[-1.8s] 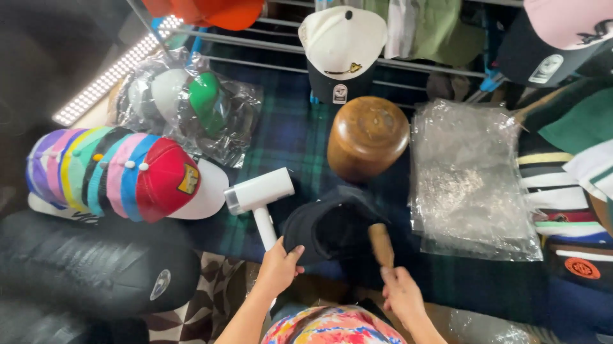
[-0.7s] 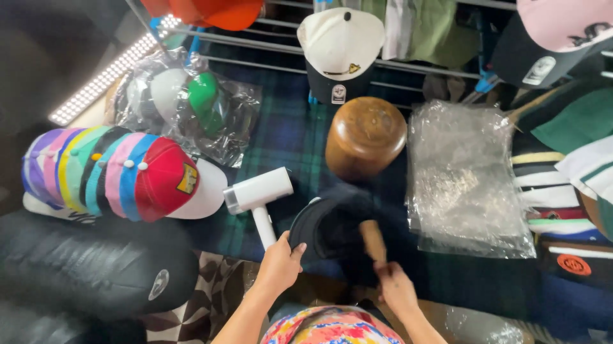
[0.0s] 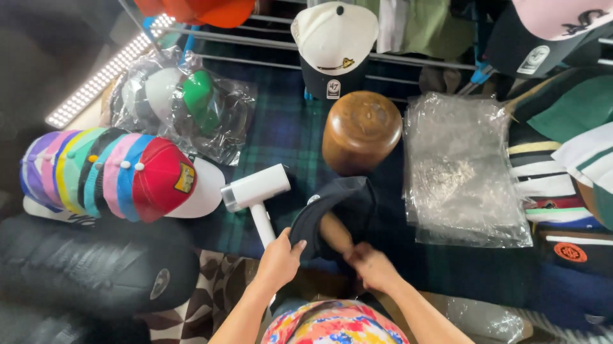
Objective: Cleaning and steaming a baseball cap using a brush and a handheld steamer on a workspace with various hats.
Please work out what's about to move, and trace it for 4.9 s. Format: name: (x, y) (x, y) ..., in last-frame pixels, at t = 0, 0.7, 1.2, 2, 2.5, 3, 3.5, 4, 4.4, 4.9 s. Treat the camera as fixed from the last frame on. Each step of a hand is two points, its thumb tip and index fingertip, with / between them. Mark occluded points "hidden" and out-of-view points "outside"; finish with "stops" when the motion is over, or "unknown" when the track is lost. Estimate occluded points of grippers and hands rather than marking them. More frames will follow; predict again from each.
black baseball cap: (333, 212) (332, 221) (329, 216) (342, 212) (359, 216) (368, 223) (368, 216) stops
wooden brush: (338, 236) (369, 225) (340, 251) (368, 241) (338, 251) (354, 277) (346, 257) (355, 249) (358, 263) (355, 239)
left hand: (303, 243)/(288, 229) (302, 240)/(287, 226) (299, 236)/(285, 223) (321, 215)/(311, 210) (337, 208)/(331, 204) (348, 211)/(344, 207) (350, 209)/(348, 202) stops
right hand: (351, 255)/(358, 263) (369, 249)/(373, 259) (371, 275)/(356, 261) (375, 259)/(383, 274) (356, 266)/(361, 269) (378, 290)/(378, 276) (364, 276)/(366, 268) (366, 274)/(371, 271) (377, 276)/(379, 272) (365, 262)/(369, 258)

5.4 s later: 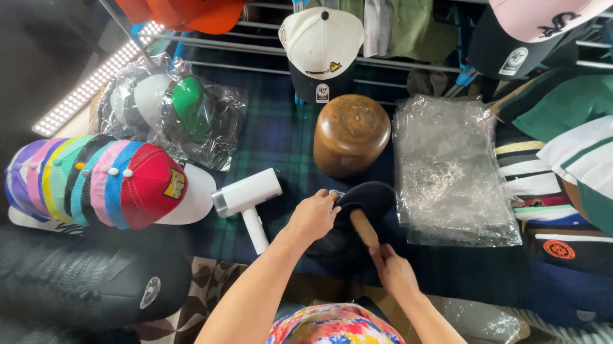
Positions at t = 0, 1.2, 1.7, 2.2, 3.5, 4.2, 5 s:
black baseball cap: (351, 215) (353, 217) (351, 212) (359, 217) (352, 216) (335, 227) (339, 224)
wooden brush: (365, 231) (364, 230) (339, 232) (336, 261) (360, 228) (384, 211) (338, 226)
left hand: (338, 207)/(337, 196) (340, 207)/(340, 195) (332, 204)/(330, 197) (340, 207)/(339, 198) (336, 210)/(336, 197) (326, 263)/(323, 264) (319, 258)/(313, 248)
right hand: (366, 260)/(372, 255) (364, 257)/(368, 258) (352, 249)/(354, 253) (356, 269)/(363, 270) (362, 260)/(359, 252) (377, 238)/(389, 246) (353, 257)/(351, 237)

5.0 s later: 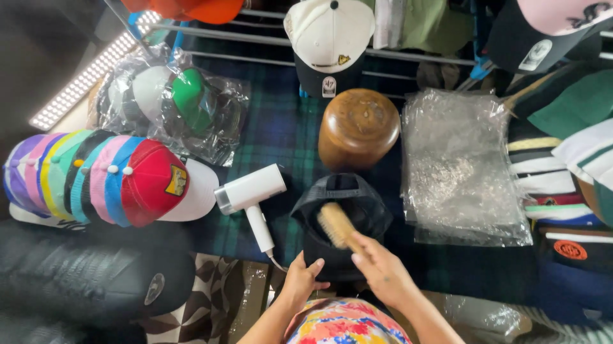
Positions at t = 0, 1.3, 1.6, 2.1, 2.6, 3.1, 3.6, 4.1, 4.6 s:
wooden brush: (339, 227) (326, 240) (325, 230) (353, 241) (343, 228) (346, 241) (332, 227) (357, 208) (353, 207)
left hand: (321, 259)/(314, 248) (319, 261)/(318, 252) (319, 266)/(320, 256) (319, 267)/(319, 259) (314, 262)/(302, 248) (316, 261)/(307, 250) (313, 255)/(302, 244) (306, 254)/(304, 247) (303, 253)/(301, 245)
right hand: (355, 260)/(353, 239) (351, 256)/(344, 241) (347, 251)/(341, 239) (373, 251)/(366, 247) (362, 252)/(355, 238) (365, 259)/(363, 255) (351, 250)/(347, 237) (368, 230)/(368, 225) (360, 229)/(364, 225)

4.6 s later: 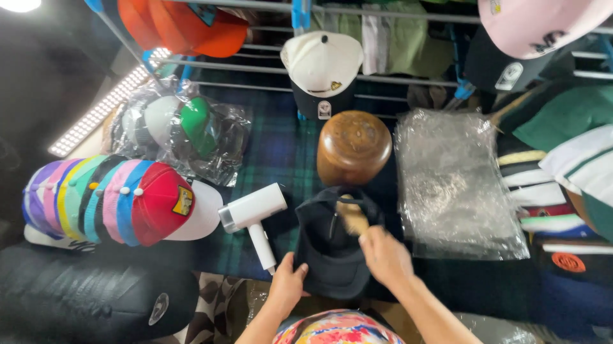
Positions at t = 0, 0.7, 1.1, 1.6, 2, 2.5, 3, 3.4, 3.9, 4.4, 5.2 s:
black baseball cap: (337, 241) (341, 237) (331, 234) (330, 232) (327, 229) (334, 228) (330, 241) (333, 240) (321, 229) (329, 229) (326, 237)
wooden brush: (353, 218) (338, 233) (364, 228) (333, 259) (343, 245) (362, 250) (374, 242) (353, 243) (365, 253) (346, 232) (361, 237)
left hand: (306, 263)/(304, 256) (303, 251)/(302, 238) (302, 236)/(284, 216) (309, 264)/(300, 255) (299, 255)/(287, 242) (301, 251)/(293, 244) (300, 257)/(291, 244) (299, 258)/(290, 243) (290, 247)/(281, 242) (296, 249)/(288, 241) (297, 259)/(288, 250)
right hand: (361, 239)/(365, 236) (349, 255)/(352, 251) (374, 241)/(378, 243) (342, 268)/(349, 271) (355, 263)/(359, 267) (365, 279)/(369, 283) (374, 270)/(378, 279) (353, 270)/(355, 274) (368, 278)/(375, 289) (350, 260)/(355, 265) (363, 267)/(368, 275)

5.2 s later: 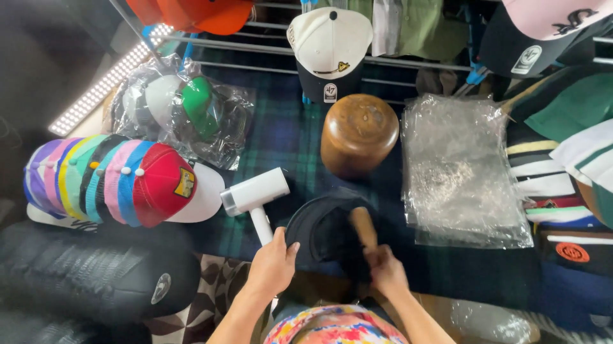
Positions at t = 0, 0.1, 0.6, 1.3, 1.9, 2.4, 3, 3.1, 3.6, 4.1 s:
black baseball cap: (329, 227) (334, 234) (345, 229) (348, 216) (356, 225) (357, 231) (364, 228) (358, 217) (360, 223) (362, 227)
wooden brush: (365, 229) (358, 233) (365, 264) (350, 228) (366, 231) (342, 286) (333, 278) (354, 246) (349, 263) (352, 243)
left hand: (299, 248)/(291, 240) (300, 245)/(291, 236) (312, 203)/(302, 199) (326, 199)/(321, 197) (340, 202)/(341, 191) (340, 208)/(348, 193) (345, 206)/(350, 189) (347, 211)/(352, 194) (346, 210)/(350, 194) (344, 206)/(348, 190)
right hand: (365, 260)/(370, 268) (357, 258)/(363, 262) (380, 280)/(391, 292) (358, 246)/(365, 247) (375, 255)/(382, 251) (366, 293)/(366, 288) (354, 288)/(360, 281) (365, 268)/(374, 262) (365, 284)/(375, 284) (349, 266)/(354, 265)

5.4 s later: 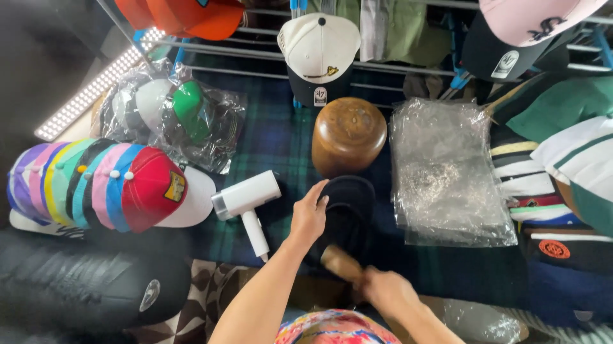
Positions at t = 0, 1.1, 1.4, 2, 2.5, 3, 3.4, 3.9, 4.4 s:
black baseball cap: (343, 220) (350, 216) (354, 219) (323, 233) (327, 241) (329, 235) (337, 230) (339, 247) (336, 248)
wooden brush: (343, 265) (363, 235) (343, 252) (363, 243) (350, 242) (330, 243) (322, 260) (332, 208) (334, 207)
left hand: (326, 199)/(329, 183) (332, 205)/(335, 189) (331, 206)/(333, 190) (302, 267)/(297, 254) (312, 276)/(309, 264) (315, 275)/(311, 267) (315, 271)/(318, 260) (313, 269)/(310, 261) (312, 270)/(309, 260)
right hand: (359, 288)/(372, 286) (367, 262)/(372, 262) (350, 276)/(359, 277) (371, 263)/(380, 278) (359, 260)/(363, 264) (349, 258)/(358, 264) (346, 280)/(350, 282) (337, 240)/(345, 247) (342, 238)/(348, 245)

